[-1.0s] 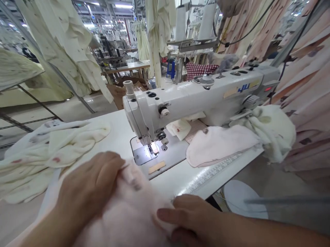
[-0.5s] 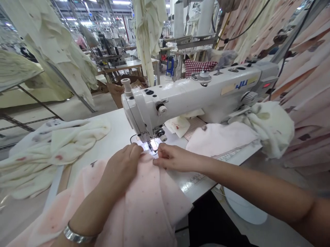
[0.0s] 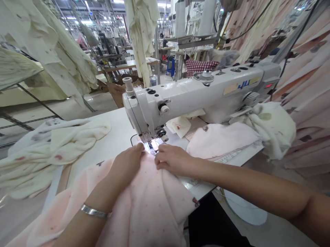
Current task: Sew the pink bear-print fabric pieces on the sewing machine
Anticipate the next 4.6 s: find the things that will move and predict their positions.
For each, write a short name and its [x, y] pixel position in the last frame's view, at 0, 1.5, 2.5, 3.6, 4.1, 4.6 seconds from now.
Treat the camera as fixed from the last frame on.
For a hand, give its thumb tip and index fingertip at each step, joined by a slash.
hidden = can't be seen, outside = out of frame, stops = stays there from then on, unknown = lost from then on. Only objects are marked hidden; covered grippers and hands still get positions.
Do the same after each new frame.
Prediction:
large pink bear-print garment piece: [131, 206] [122, 212] [108, 204] [136, 193] [111, 194] [109, 188]
left hand: [139, 153]/[141, 156] [152, 160]/[148, 168] [160, 185]/[159, 169] [146, 153]/[141, 153] [155, 166]/[152, 159] [156, 165]/[155, 154]
right hand: [158, 166]/[157, 166] [156, 191]/[158, 182] [160, 156]/[153, 154] [158, 175]/[160, 160] [159, 152]/[156, 150] [160, 140]/[160, 138]

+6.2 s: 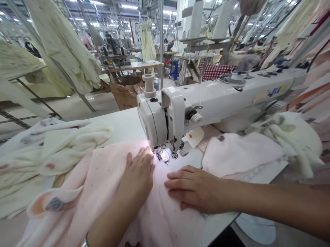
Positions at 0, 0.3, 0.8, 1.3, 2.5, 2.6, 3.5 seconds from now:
large pink bear-print garment piece: [108, 192] [110, 183] [109, 184] [110, 188] [111, 176] [112, 175] [107, 168]
right hand: [180, 209]/[171, 197] [174, 159]/[172, 157] [170, 180]/[164, 181] [170, 182]/[166, 179] [169, 177]/[166, 175] [170, 177]/[166, 175] [170, 154]/[171, 153]

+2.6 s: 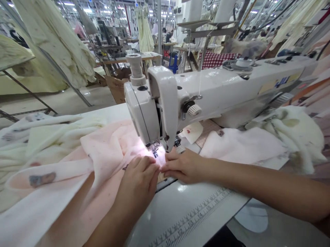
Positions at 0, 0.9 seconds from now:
large pink bear-print garment piece: [101, 175] [96, 167]
left hand: [156, 168]/[160, 170] [149, 156]/[151, 156]
right hand: [165, 175]/[160, 173] [166, 151]/[167, 149]

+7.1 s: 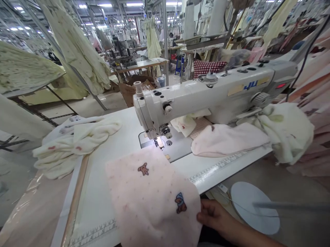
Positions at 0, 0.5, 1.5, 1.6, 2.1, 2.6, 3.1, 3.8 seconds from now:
pink bear-print fabric panel: [152, 196] [147, 189] [130, 174] [130, 174] [130, 174] [130, 174] [125, 174] [123, 167]
rounded pale pink pocket piece: [227, 140] [227, 140] [176, 174] [176, 176] [225, 174] [169, 193] [168, 190] [166, 186]
right hand: [197, 216]/[193, 218] [204, 230]/[199, 224] [205, 165]/[197, 168] [181, 160]/[176, 161] [234, 143]/[221, 148] unknown

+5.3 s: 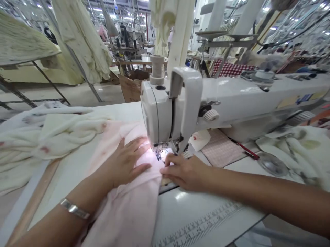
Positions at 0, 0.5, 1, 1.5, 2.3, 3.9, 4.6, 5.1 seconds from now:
pink bear-print fabric panel: [108, 144] [82, 168] outside hidden hidden hidden outside [138, 234]
rounded pale pink pocket piece: [131, 199] [139, 208] outside outside hidden hidden hidden hidden
left hand: [150, 164]/[151, 149] [152, 177]/[145, 158] [116, 162]/[134, 156] unknown
right hand: [168, 175]/[163, 174] [170, 209]/[164, 189] [179, 226]/[184, 212] unknown

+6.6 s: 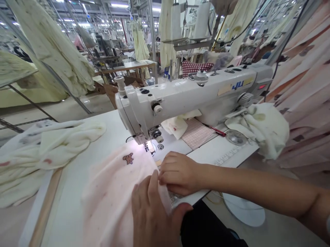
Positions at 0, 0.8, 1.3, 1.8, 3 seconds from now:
pink bear-print fabric panel: [121, 196] [107, 167] [109, 164] [108, 167] hidden
left hand: [177, 191]/[155, 170] [151, 169]/[152, 161] [146, 161]/[150, 159] [141, 150]/[144, 149] unknown
right hand: [164, 182]/[161, 183] [153, 161]/[152, 160] [153, 158]/[152, 157] [153, 158]/[151, 157] unknown

